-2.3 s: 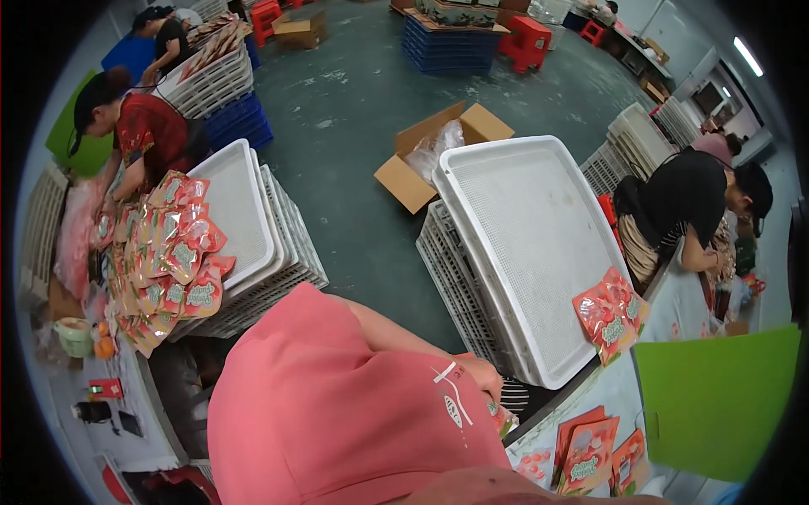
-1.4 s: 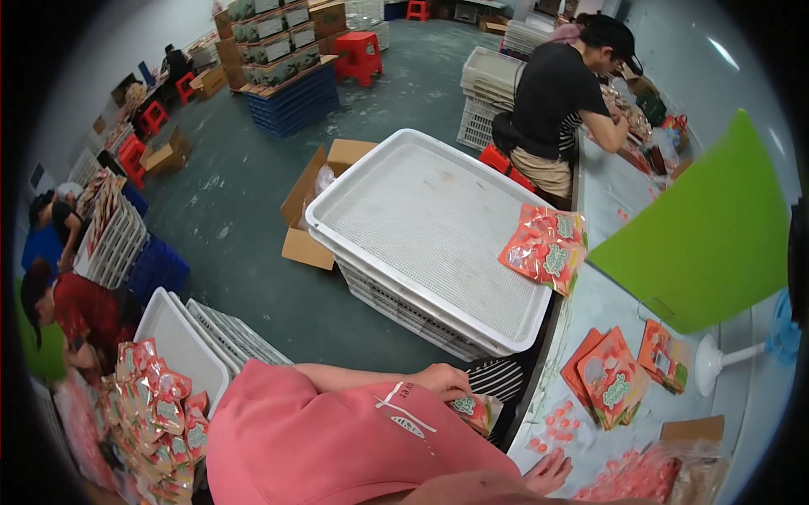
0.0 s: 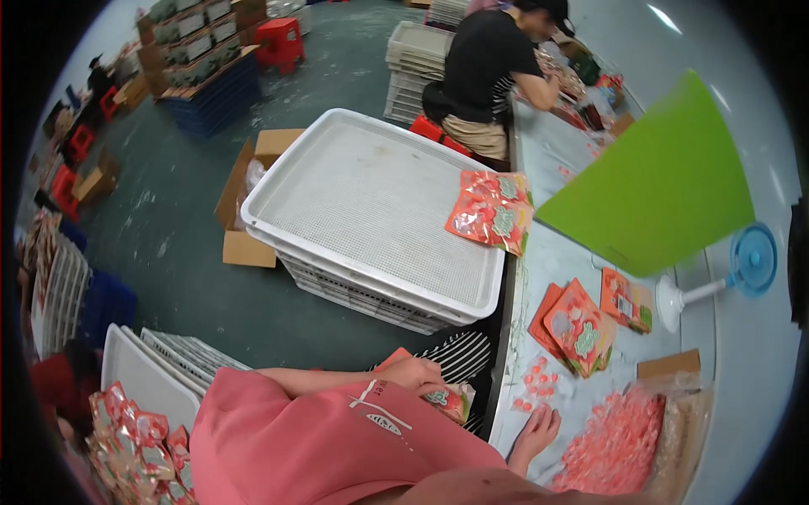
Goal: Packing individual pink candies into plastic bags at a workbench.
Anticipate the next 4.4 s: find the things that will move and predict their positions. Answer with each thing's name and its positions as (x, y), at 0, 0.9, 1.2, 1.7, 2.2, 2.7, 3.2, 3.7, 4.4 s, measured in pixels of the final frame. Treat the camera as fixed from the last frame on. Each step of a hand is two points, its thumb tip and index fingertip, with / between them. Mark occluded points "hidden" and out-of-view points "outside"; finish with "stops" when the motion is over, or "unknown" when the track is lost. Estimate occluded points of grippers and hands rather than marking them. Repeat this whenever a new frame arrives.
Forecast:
orange Peeled Fudge pouch: (432, 391) (443, 414) (445, 417) (461, 406) (491, 409) (494, 427) (498, 430) (502, 434) (496, 406)
handful of wrapped pink candies: hidden hidden hidden (541, 408) (547, 440) (526, 436) (545, 434) (541, 437) (496, 410)
left hand: (440, 392)/(443, 388) (451, 411)/(448, 408) (447, 407)/(450, 408) (467, 388)/(477, 386) (498, 394)/(510, 392) (502, 411)/(512, 409) (507, 416)/(515, 414) (513, 417)/(524, 414) (486, 395)/(493, 393)
right hand: (538, 413)/(549, 408) (525, 408)/(542, 402) (530, 403)/(542, 401) (536, 411)/(538, 411) (555, 435)/(549, 428) (547, 422)/(543, 426) (574, 430)/(562, 425) (562, 428)/(554, 425) (505, 432)/(536, 421)

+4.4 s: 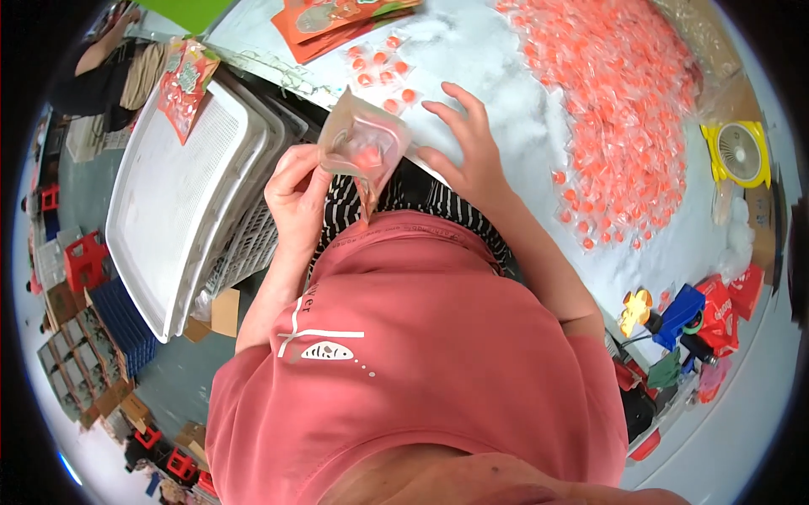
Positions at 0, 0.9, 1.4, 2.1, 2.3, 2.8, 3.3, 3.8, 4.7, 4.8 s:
orange Peeled Fudge pouch: (360, 154) (339, 185) (369, 168) (400, 165) (406, 172) (401, 174) (401, 176) (402, 170) (385, 166) (391, 174)
handful of wrapped pink candies: (382, 72) (437, 74) (466, 78) (437, 115) (436, 120) (433, 134) (440, 145) (434, 136) hidden hidden
left hand: (333, 165)/(335, 154) (315, 176)/(314, 170) (352, 150)/(353, 130) (389, 141)/(390, 131) (393, 144)/(394, 131) (384, 152)/(391, 139) (385, 152)/(388, 142) (382, 149)/(385, 139) (361, 161)/(373, 141) (374, 164)/(388, 142)
right hand: (424, 150)/(429, 102) (381, 70)/(384, 63) (466, 37)/(470, 55) (436, 87)/(435, 87) (445, 96)/(447, 99) (445, 96)/(433, 98) (443, 104)/(425, 92) (453, 155)/(449, 122) (411, 209)/(400, 160) (412, 216)/(395, 175)

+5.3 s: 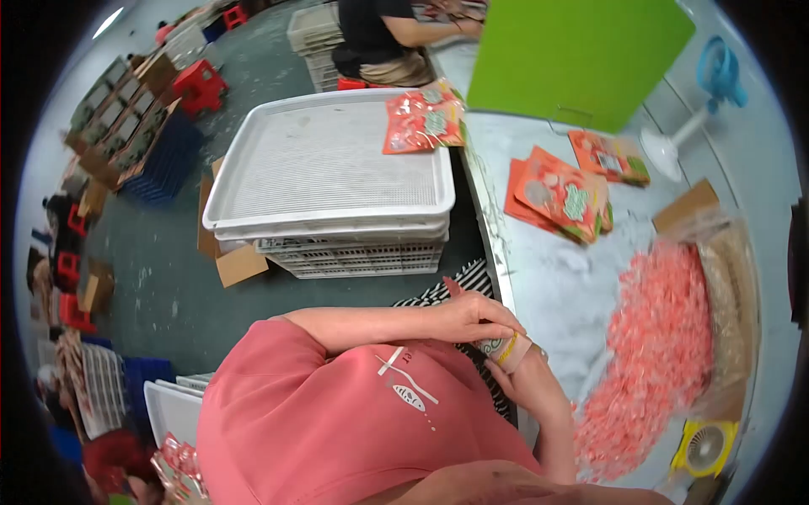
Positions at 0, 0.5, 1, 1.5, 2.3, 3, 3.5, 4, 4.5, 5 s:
orange Peeled Fudge pouch: (496, 343) (482, 346) (483, 341) (493, 341) (505, 332) (508, 343) (508, 332) (527, 325) (530, 317) (523, 321)
left hand: (507, 333)/(519, 330) (497, 335)/(508, 331) (492, 330)/(504, 324) (492, 325)/(500, 321) (494, 302)/(497, 298) (496, 319)/(497, 318) (487, 286)/(489, 289) (461, 308)/(476, 297) (476, 291)/(479, 293) (474, 283)/(475, 290)
right hand: (493, 365)/(494, 349) (478, 372)/(485, 355) (486, 369)/(496, 347) (508, 365)/(518, 344) (523, 337)/(530, 322) (508, 350)/(509, 351) (532, 334)/(529, 327) (554, 327)/(549, 314) (566, 330)/(561, 321) (558, 338)/(554, 327)

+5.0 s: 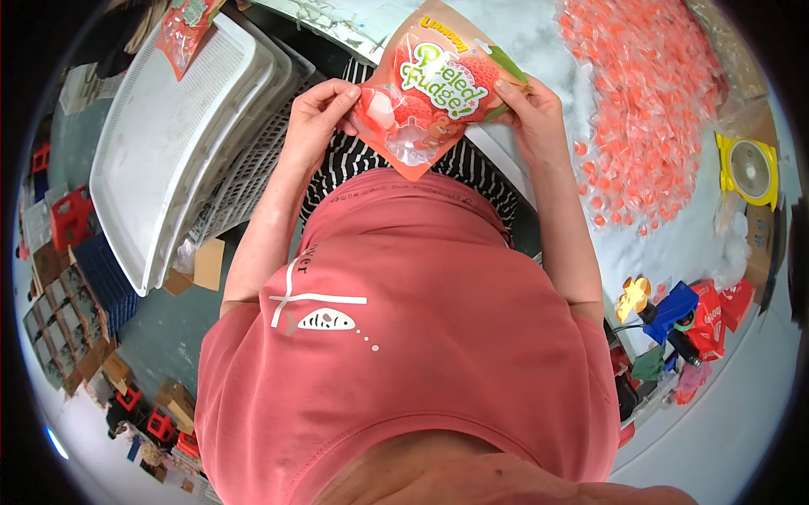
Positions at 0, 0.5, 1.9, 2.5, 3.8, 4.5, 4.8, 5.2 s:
orange Peeled Fudge pouch: (430, 88) (423, 78) (227, 31) (209, 26) (199, 34) stops
orange Peeled Fudge pouch: outside outside outside outside (429, 92) (423, 123) (419, 121) (428, 128)
left hand: (352, 90)/(362, 95) (353, 119)/(361, 100) (204, 74)/(196, 66) (230, 66)/(209, 42) (334, 85)/(337, 89) (421, 113)/(403, 122) (420, 112)/(408, 123) (406, 119)/(412, 127)
right hand: (504, 81)/(491, 72) (499, 63)/(487, 57) outside/(305, 0) outside (500, 107)/(488, 106) (419, 127)/(439, 134) (415, 129)/(437, 133) (429, 125)/(445, 127)

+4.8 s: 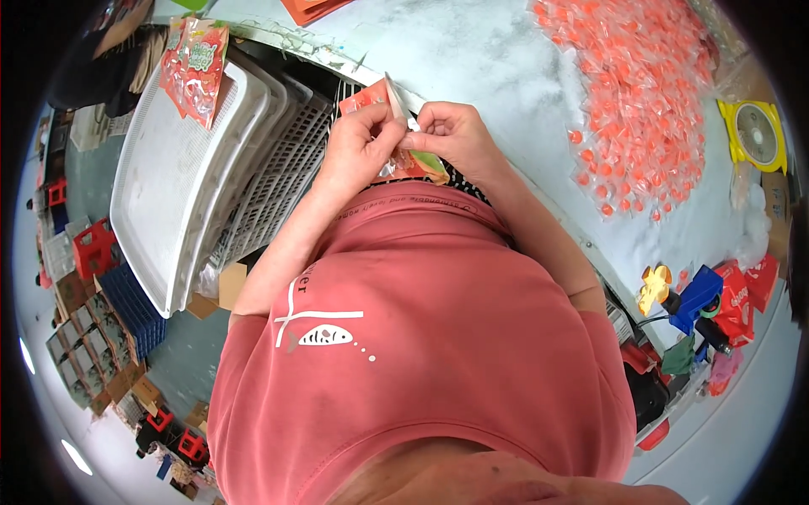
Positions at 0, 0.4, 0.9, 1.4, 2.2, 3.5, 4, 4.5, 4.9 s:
orange Peeled Fudge pouch: (397, 131) (406, 137) (370, 96) (400, 83) (446, 65) (456, 158) (446, 143) (433, 170) (404, 153)
left hand: (405, 123)/(396, 135) (393, 132)/(400, 139) (410, 130)/(404, 134) (450, 142)/(444, 136) (475, 160)/(465, 155) (380, 169)/(374, 115) (335, 141)/(333, 111) (425, 198)/(441, 154) (384, 157)/(388, 146)
right hand: (402, 140)/(425, 141) (416, 134)/(432, 134) (427, 130)/(434, 122) (464, 125)/(447, 105) (481, 68)/(452, 50) (451, 181)/(431, 148) (485, 146)/(453, 125) (435, 205)/(426, 205) (547, 143)/(565, 114)

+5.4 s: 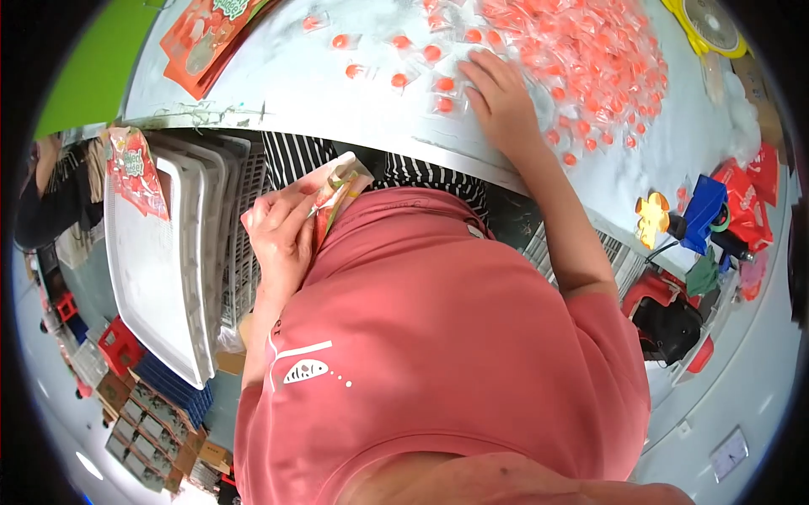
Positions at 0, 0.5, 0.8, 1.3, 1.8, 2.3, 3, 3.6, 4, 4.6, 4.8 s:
orange Peeled Fudge pouch: (324, 199) (323, 197) (305, 212) (304, 210) (310, 210) (308, 211) (311, 204) stops
handful of wrapped pink candies: (392, 58) (379, 55) (367, 51) (365, 53) (359, 51) (327, 55) (337, 58) stops
right hand: (470, 88)/(464, 65) (430, 55)/(421, 39) (390, 49)/(383, 30) (400, 77)/(400, 61) (377, 63)/(378, 30) (314, 63)/(306, 40) (471, 44)/(467, 23) (432, 26)/outside (440, 37)/(444, 12) (423, 12)/outside (439, 53)/(443, 6)

